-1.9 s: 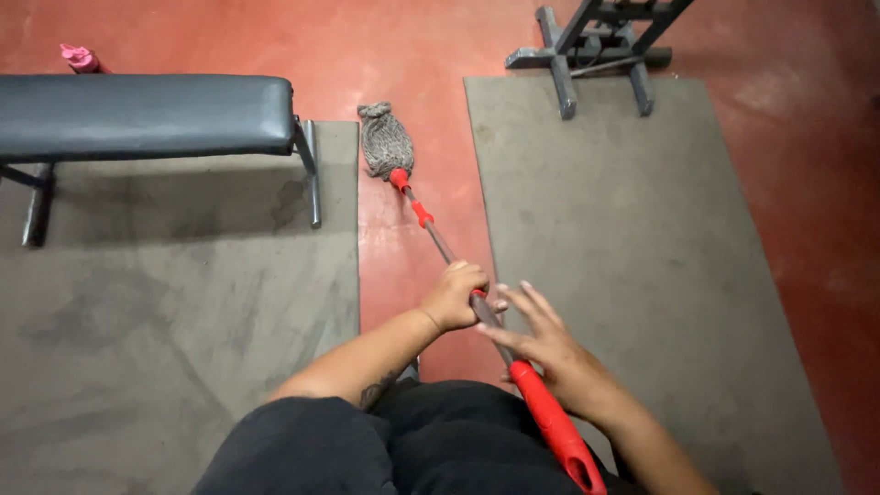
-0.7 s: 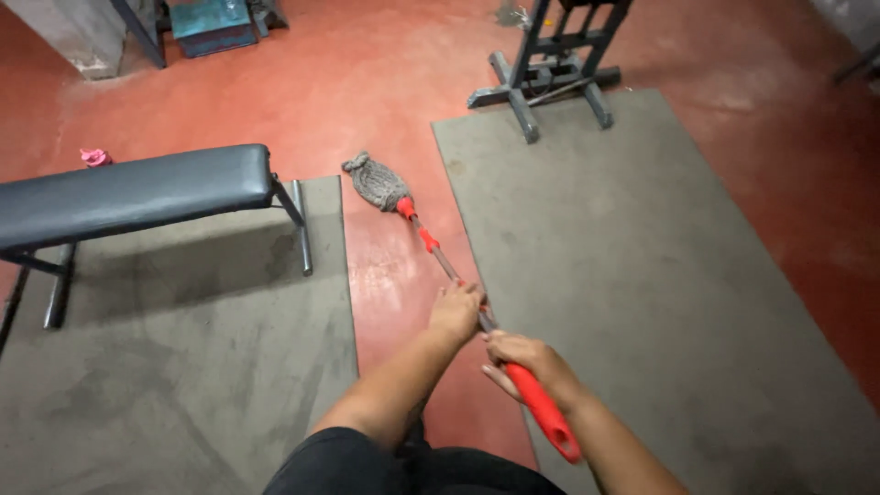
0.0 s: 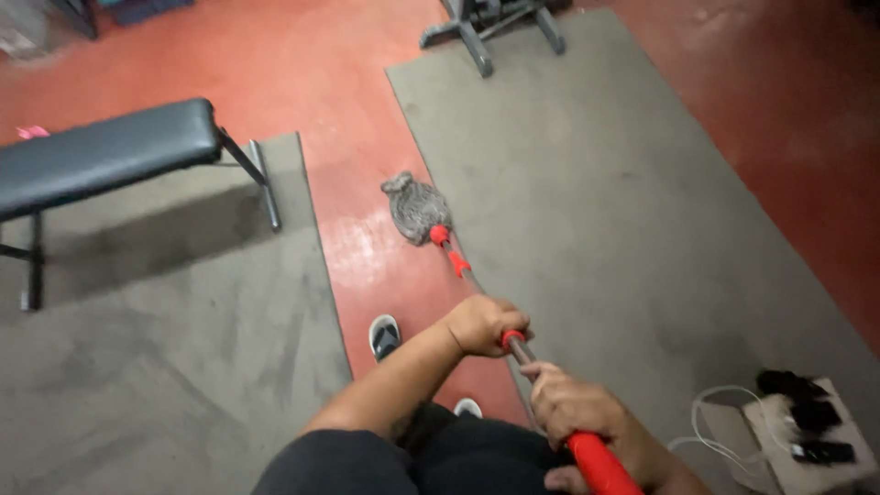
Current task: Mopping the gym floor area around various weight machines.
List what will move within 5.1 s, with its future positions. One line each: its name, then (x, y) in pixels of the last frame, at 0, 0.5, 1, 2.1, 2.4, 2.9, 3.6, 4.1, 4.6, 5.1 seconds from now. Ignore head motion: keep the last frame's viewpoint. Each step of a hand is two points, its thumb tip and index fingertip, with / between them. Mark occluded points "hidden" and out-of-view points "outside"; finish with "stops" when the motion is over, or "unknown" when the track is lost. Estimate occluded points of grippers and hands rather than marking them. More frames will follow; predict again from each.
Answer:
string mop with red and metal handle: (476, 286) (461, 240) (505, 308) (440, 305) (499, 380) (527, 394) (484, 414) (478, 462) (407, 348) (499, 466)
left hand: (524, 341)/(519, 329) (483, 280)/(483, 274) (547, 351)/(529, 342) (445, 341)/(453, 330) (518, 435)/(535, 420) (561, 468)/(557, 439) (547, 474)/(536, 444) outside (459, 376)/(453, 360) (557, 493)/(544, 462)
right hand: (544, 474)/(566, 442) (488, 358)/(498, 338) (577, 452)/(595, 449) (449, 445)/(475, 445) outside outside outside outside (476, 473)/(490, 466) outside

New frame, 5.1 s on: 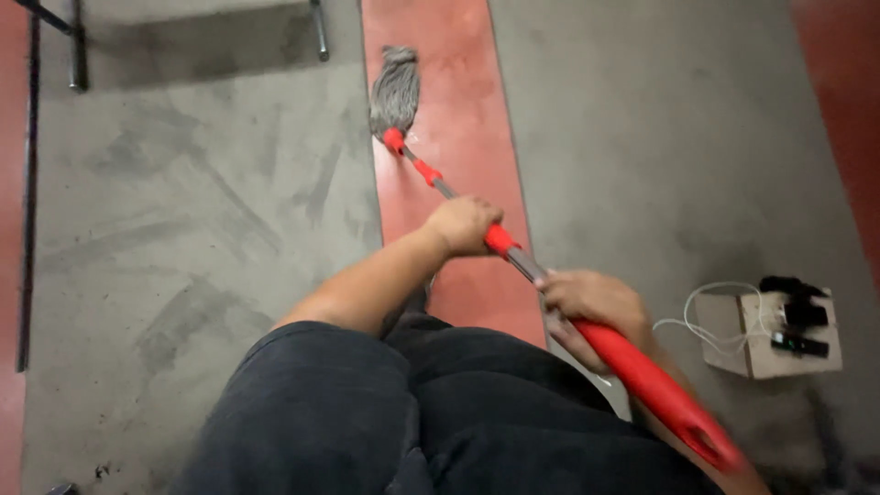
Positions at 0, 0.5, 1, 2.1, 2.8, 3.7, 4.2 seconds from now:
string mop with red and metal handle: (450, 193) (557, 343) (483, 270) (499, 244) (452, 94) (418, 129) (445, 168)
left hand: (498, 249)/(493, 225) (611, 394)/(609, 379) (504, 280)/(501, 270) (526, 319)/(523, 309) (455, 174)/(468, 147) (426, 212)/(435, 199) (454, 225)/(461, 210)
right hand: (551, 321)/(566, 313) outside (563, 407)/(584, 417) (533, 440)/(561, 455) (439, 206)/(450, 212) (358, 256)/(379, 269) (435, 293)/(444, 306)

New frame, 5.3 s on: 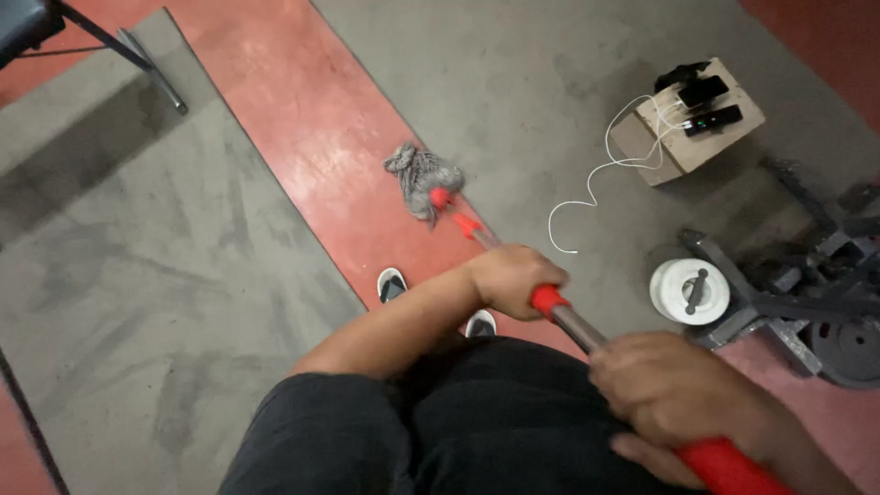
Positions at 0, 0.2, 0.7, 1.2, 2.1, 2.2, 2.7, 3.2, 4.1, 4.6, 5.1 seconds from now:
string mop with red and metal handle: (488, 242) (442, 200) (364, 171) (423, 241) (364, 198) (342, 182) (272, 137) (366, 205) (474, 289) (374, 269) (410, 296)
left hand: (552, 317)/(545, 295) (503, 265)/(495, 247) (422, 217)/(413, 205) (511, 277)/(493, 263) (439, 238)/(434, 229) (414, 220)/(407, 212) (345, 176)/(334, 158) (452, 235)/(435, 216) (570, 309)/(565, 293) (426, 316)/(420, 283) (624, 404)/(575, 360)
right hand: (608, 433)/(644, 427) (539, 344)/(562, 337) (440, 267)/(450, 255) (590, 353)/(571, 338) (484, 271)/(453, 239) (446, 252)/(414, 219) (343, 199)/(325, 178) (475, 260)/(444, 232) (618, 349)/(578, 308) (444, 316)/(414, 289) (453, 304)/(437, 286)

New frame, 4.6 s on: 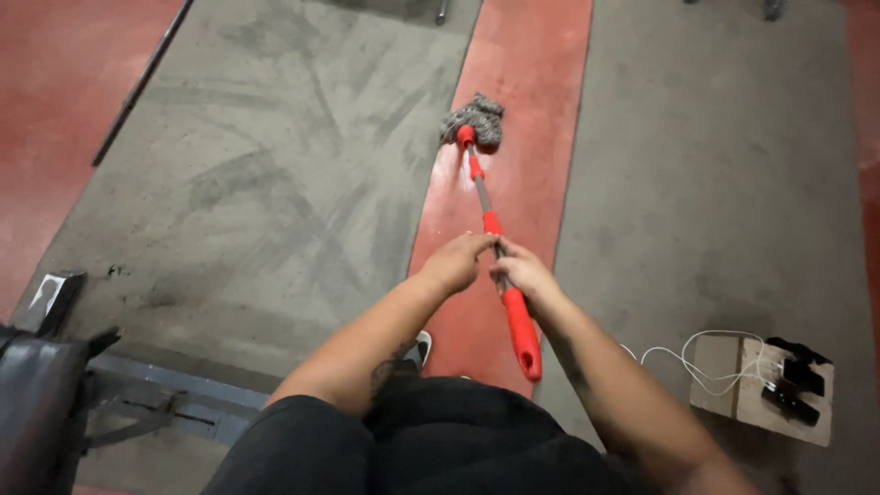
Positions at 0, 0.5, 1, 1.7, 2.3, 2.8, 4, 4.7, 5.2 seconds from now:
string mop with red and metal handle: (484, 197) (515, 217) (519, 277) (463, 303) (435, 384) (492, 250) (462, 34) (489, 13) (516, 139)
left hand: (479, 260)/(498, 236) (611, 383)/(598, 335) (570, 452)/(578, 417) (458, 464)/(482, 442) outside (521, 438)/(540, 406) (446, 147)/(464, 132) (481, 131)/(477, 107) (533, 288)/(519, 262)
right hand: (495, 268)/(489, 237) (507, 269)/(505, 250) (498, 318)/(491, 298) (462, 334)/(445, 319) (414, 432)/(416, 405) (450, 324)/(455, 309) (430, 120)/(438, 108) (468, 76)/(463, 83) (489, 200)/(486, 189)

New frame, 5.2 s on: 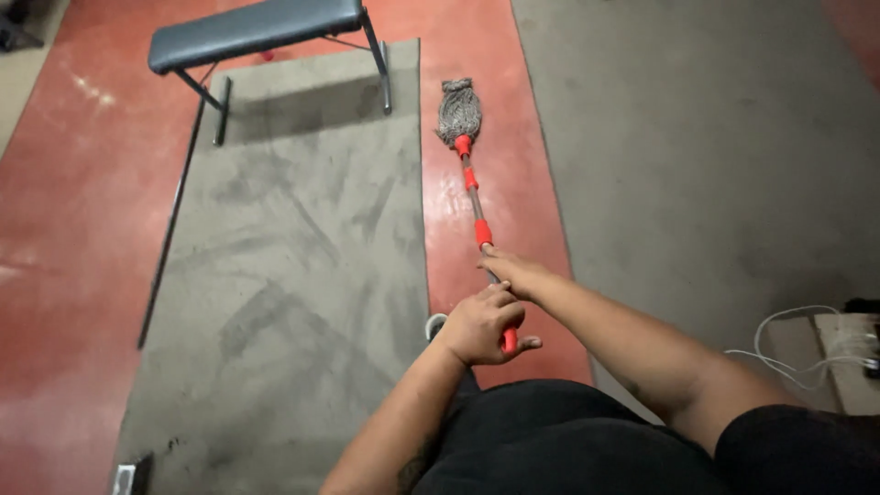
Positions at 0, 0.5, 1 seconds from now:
string mop with red and metal handle: (477, 205) (504, 262) (501, 360)
left hand: (535, 346)/(513, 324) (582, 429)/(556, 395) outside
right hand: (481, 264)/(479, 252) (507, 317)/(506, 300) (515, 424)/(501, 403)

